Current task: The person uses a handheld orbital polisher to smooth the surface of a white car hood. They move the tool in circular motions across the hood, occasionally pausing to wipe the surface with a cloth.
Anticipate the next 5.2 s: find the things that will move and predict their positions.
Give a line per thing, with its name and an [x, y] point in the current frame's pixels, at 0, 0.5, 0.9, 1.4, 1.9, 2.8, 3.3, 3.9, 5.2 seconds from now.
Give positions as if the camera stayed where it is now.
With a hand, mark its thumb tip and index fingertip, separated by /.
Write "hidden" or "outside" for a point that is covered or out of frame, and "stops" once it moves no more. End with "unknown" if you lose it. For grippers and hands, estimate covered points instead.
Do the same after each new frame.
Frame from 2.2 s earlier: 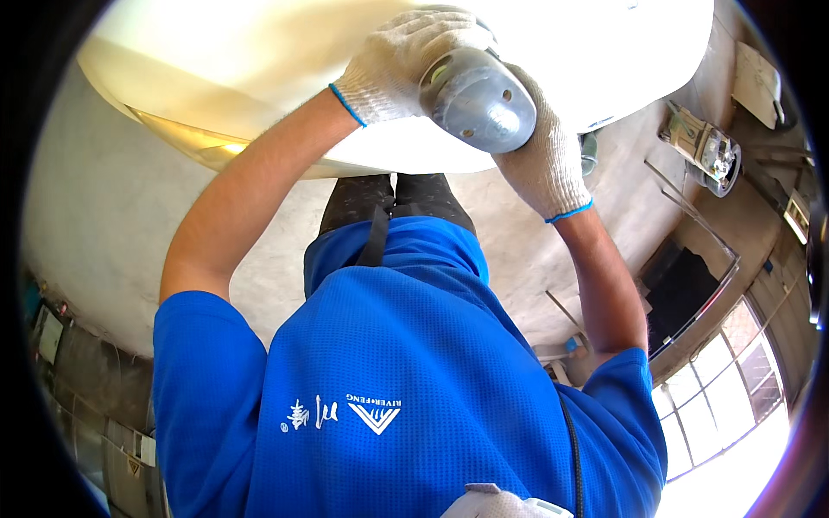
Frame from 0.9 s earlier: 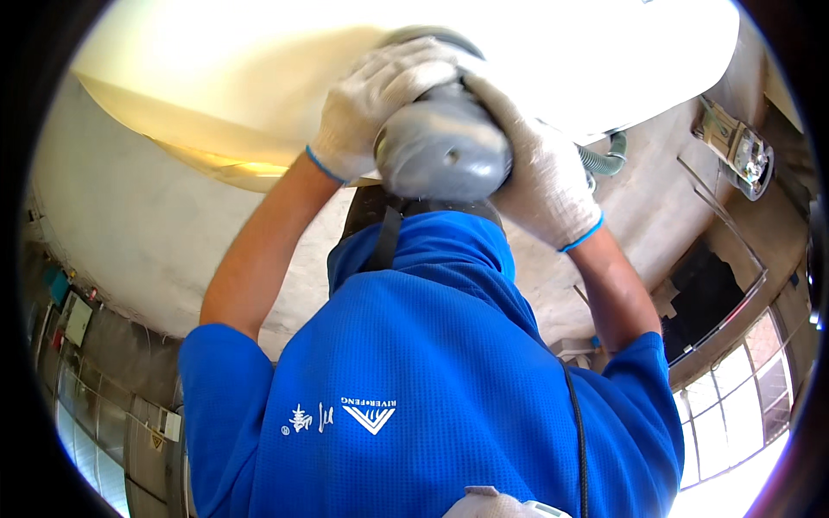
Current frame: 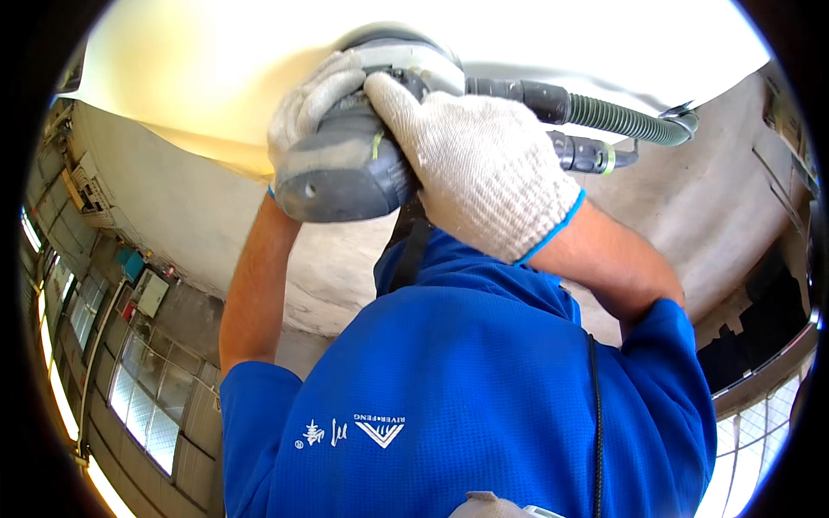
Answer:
grey orbital polisher with hose: [363, 129] [491, 201] [595, 194] [573, 206] [420, 114] [618, 190] [522, 183] [569, 194] [530, 191]
left hand: [383, 133]/[364, 74] [438, 192]/[456, 141] [438, 126]/[467, 67] [443, 129]/[496, 86] [350, 37]/[366, 3] [355, 33]/[368, 0] [362, 29]/outside [367, 33]/outside [401, 171]/[434, 143]
right hand: [433, 162]/[393, 83] [504, 236]/[517, 171] [562, 234]/[587, 216] [536, 236]/[563, 223] [508, 205]/[552, 174] [595, 212]/[597, 213] [469, 227]/[538, 192] [525, 215]/[566, 195] [483, 219]/[517, 195]

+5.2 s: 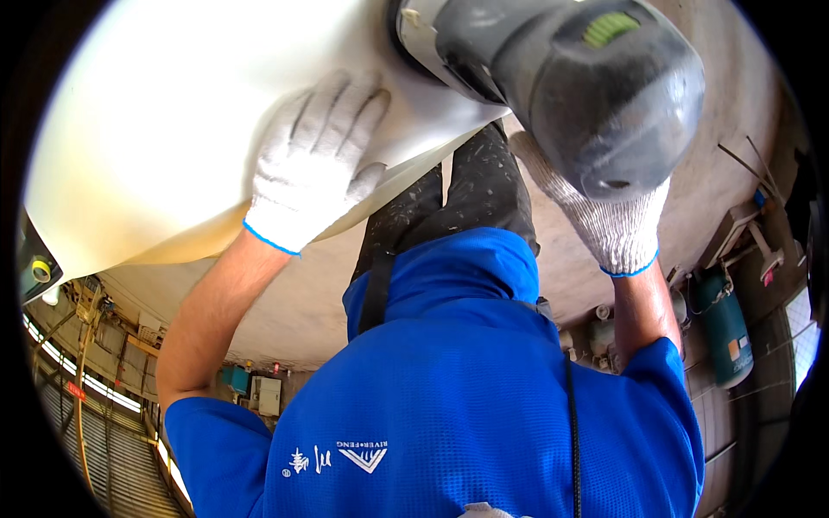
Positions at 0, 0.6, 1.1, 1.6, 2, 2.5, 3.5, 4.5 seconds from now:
grey orbital polisher with hose: [557, 67] [533, 147] [523, 140] [519, 160] [534, 139] [530, 63] [522, 76] [591, 64]
left hand: [372, 158]/[380, 93] [184, 73]/[138, 44] [181, 73]/[138, 43] [187, 77]/[145, 45] [189, 76]/[146, 43] [186, 72]/[142, 42] [186, 69]/[145, 37] [189, 66]/[151, 33]
right hand: [519, 152]/[544, 86] [542, 213]/[575, 138] [526, 216]/[573, 122] [524, 226]/[567, 140] [532, 208]/[580, 125] [511, 165]/[539, 74] [522, 161]/[574, 60] [561, 143]/[606, 75]

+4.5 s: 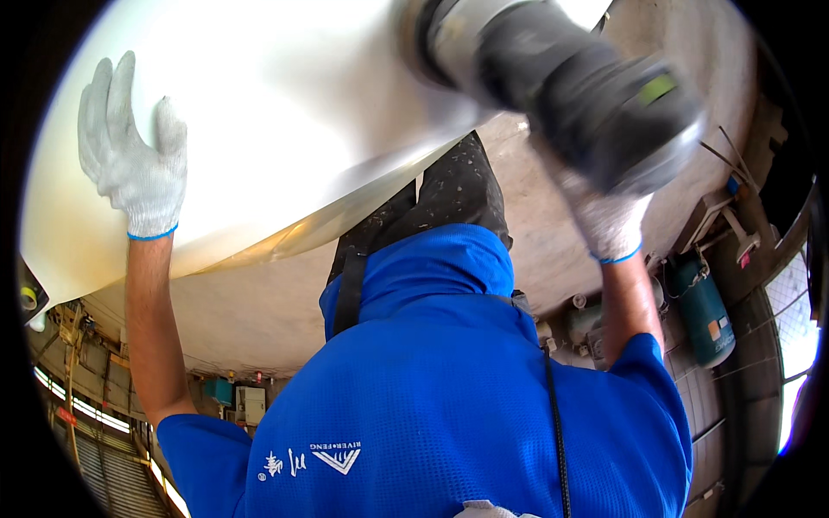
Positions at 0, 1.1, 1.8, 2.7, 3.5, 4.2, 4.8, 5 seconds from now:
grey orbital polisher with hose: [563, 78] [519, 154] [541, 82] [605, 70] [614, 51] [551, 72] [492, 97] [460, 136]
left hand: [174, 86]/[135, 51] [175, 85]/[132, 53] [175, 84]/[132, 52] [176, 86]/[140, 51] [241, 82]/[216, 30] [494, 50]/outside [440, 74]/[437, 6] [412, 135]/[401, 69]
right hand: [533, 153]/[578, 88] [516, 215]/[563, 142] [508, 154]/[568, 83] [568, 116]/[611, 76] [616, 72]/[662, 34] [531, 123]/[573, 64] [502, 157]/[554, 63] [493, 176]/[529, 92]

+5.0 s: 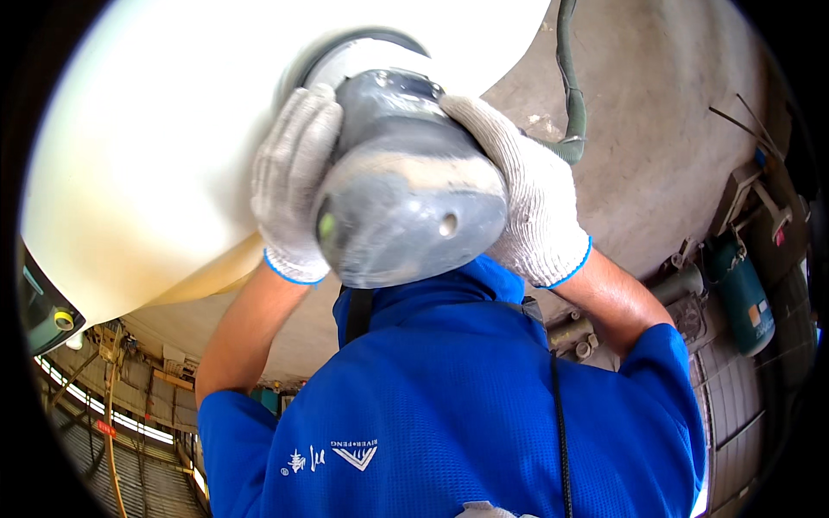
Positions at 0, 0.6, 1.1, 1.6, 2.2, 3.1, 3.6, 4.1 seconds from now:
grey orbital polisher with hose: [395, 155] [424, 211] [440, 156] [460, 160] [459, 182] [433, 162] [632, 36] [653, 32]
left hand: [363, 160]/[328, 107] [357, 218]/[378, 163] [368, 168]/[386, 106] [383, 170]/[413, 106] [382, 194]/[413, 140] [348, 159]/[370, 105] [294, 95]/[261, 27] [359, 195]/[378, 124]
right hand: [440, 187]/[443, 98] [463, 225]/[454, 158] [472, 199]/[480, 107] [480, 203]/[499, 106] [481, 219]/[491, 134] [469, 188]/[477, 95] [521, 16]/outside [622, 14]/outside

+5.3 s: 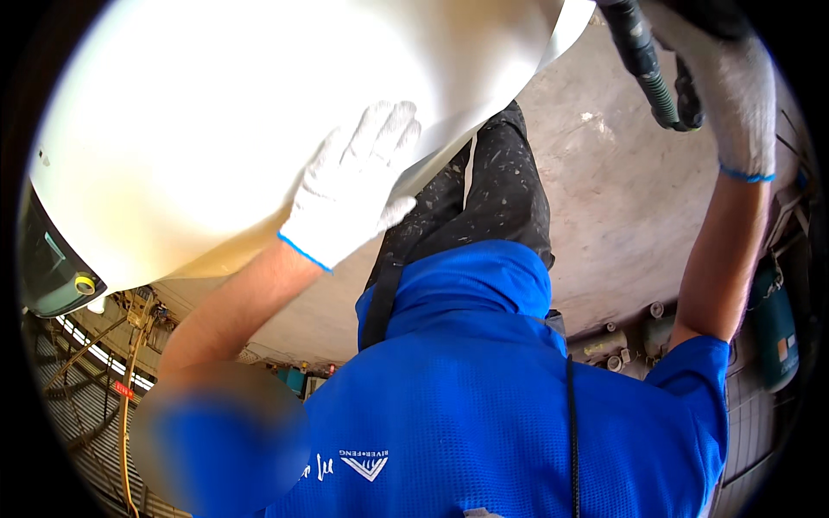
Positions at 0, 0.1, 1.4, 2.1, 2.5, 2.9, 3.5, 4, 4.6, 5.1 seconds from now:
grey orbital polisher with hose: [674, 16] [639, 14] hidden hidden hidden hidden hidden hidden hidden hidden
left hand: [403, 197]/[414, 121] [404, 217]/[419, 150] [217, 34]/outside [90, 153]/[68, 163] unknown
right hand: [661, 42]/outside [619, 52]/outside unknown

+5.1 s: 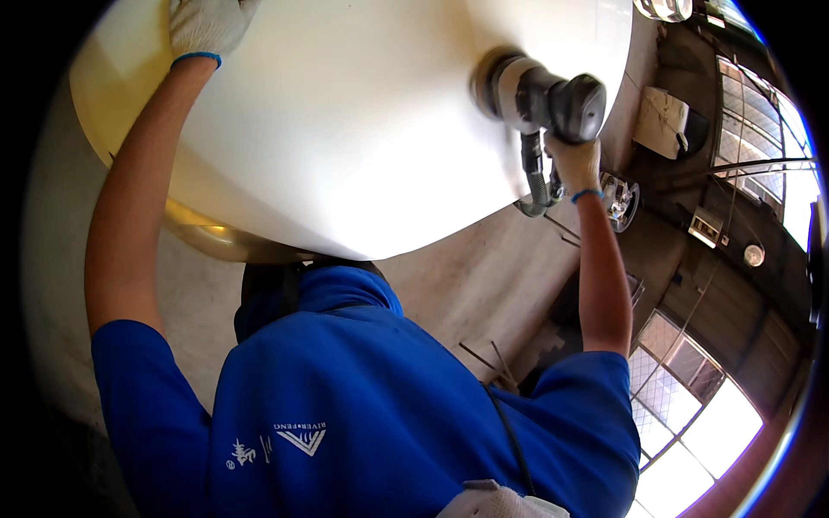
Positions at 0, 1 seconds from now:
grey orbital polisher with hose: [544, 98] [541, 121]

